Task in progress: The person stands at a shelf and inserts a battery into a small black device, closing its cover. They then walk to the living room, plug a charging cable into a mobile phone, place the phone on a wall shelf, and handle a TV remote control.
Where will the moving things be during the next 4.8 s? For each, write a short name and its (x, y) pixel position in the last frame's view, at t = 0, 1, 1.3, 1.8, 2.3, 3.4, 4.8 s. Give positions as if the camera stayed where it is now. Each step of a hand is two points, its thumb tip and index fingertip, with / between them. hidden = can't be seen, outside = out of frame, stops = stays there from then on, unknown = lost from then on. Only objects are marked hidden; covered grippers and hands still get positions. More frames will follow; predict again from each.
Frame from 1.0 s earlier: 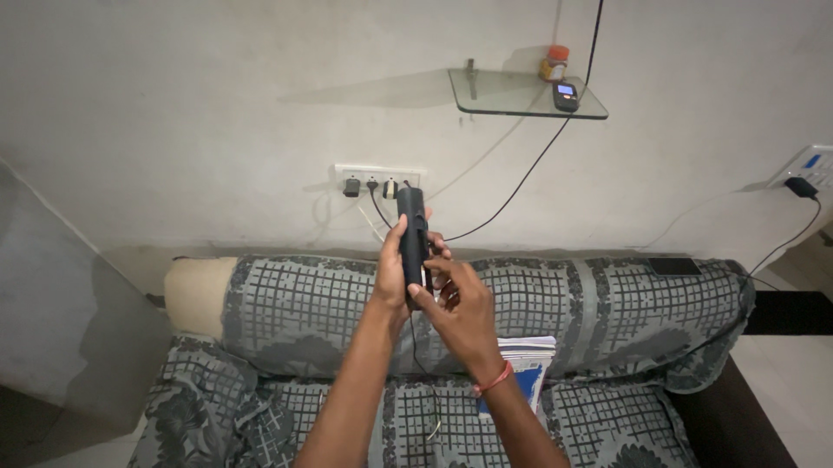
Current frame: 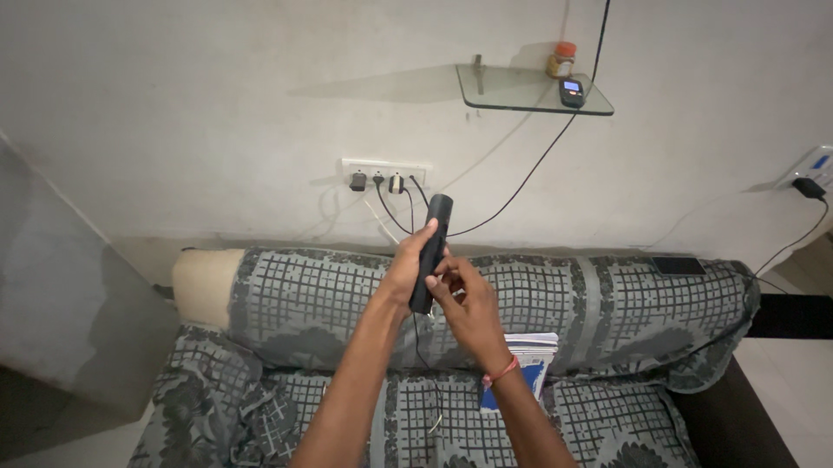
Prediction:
black TV remote control: (431, 254) (438, 259) (440, 242) (481, 107) (475, 52) (470, 53) (475, 47)
small white-gold battery: hidden hidden (457, 261) (542, 96) (550, 40) (500, 68) hidden
white charging cable: (385, 229) (393, 229) (388, 222) (453, 259) (455, 225) (451, 205) (452, 205)
left hand: (430, 220)/(444, 248) (444, 229)/(451, 245) (446, 217)/(445, 213) (490, 109)/(487, 95) (491, 51)/(467, 54) (483, 53)/(457, 37) (485, 81)/(463, 46)
right hand: (428, 278)/(438, 274) (438, 282)/(450, 285) (468, 245)/(469, 243) (533, 111)/(539, 78) (539, 58)/(552, 18) (500, 77)/(498, 65) (501, 77)/(496, 74)

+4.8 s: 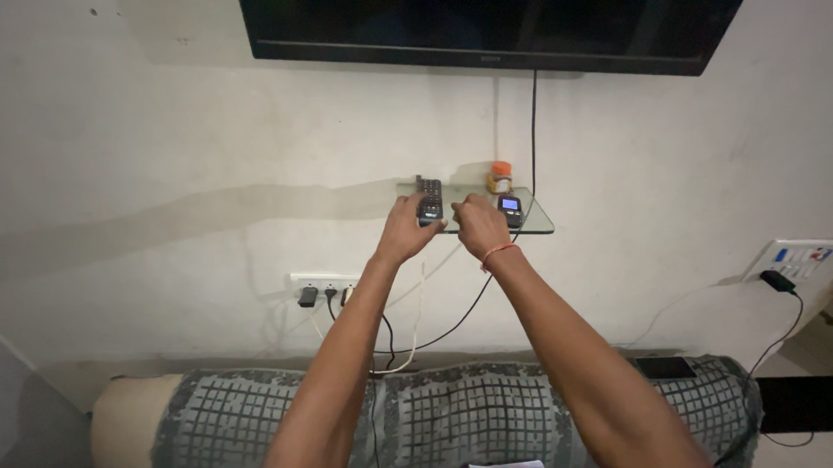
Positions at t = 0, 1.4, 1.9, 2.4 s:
left hand: (444, 223)/(424, 193) (438, 273)/(424, 226) (447, 395)/(425, 355) (466, 446)/(441, 385)
right hand: (459, 219)/(455, 216) (458, 282)/(461, 251) (455, 386)/(466, 349) (473, 453)/(488, 406)

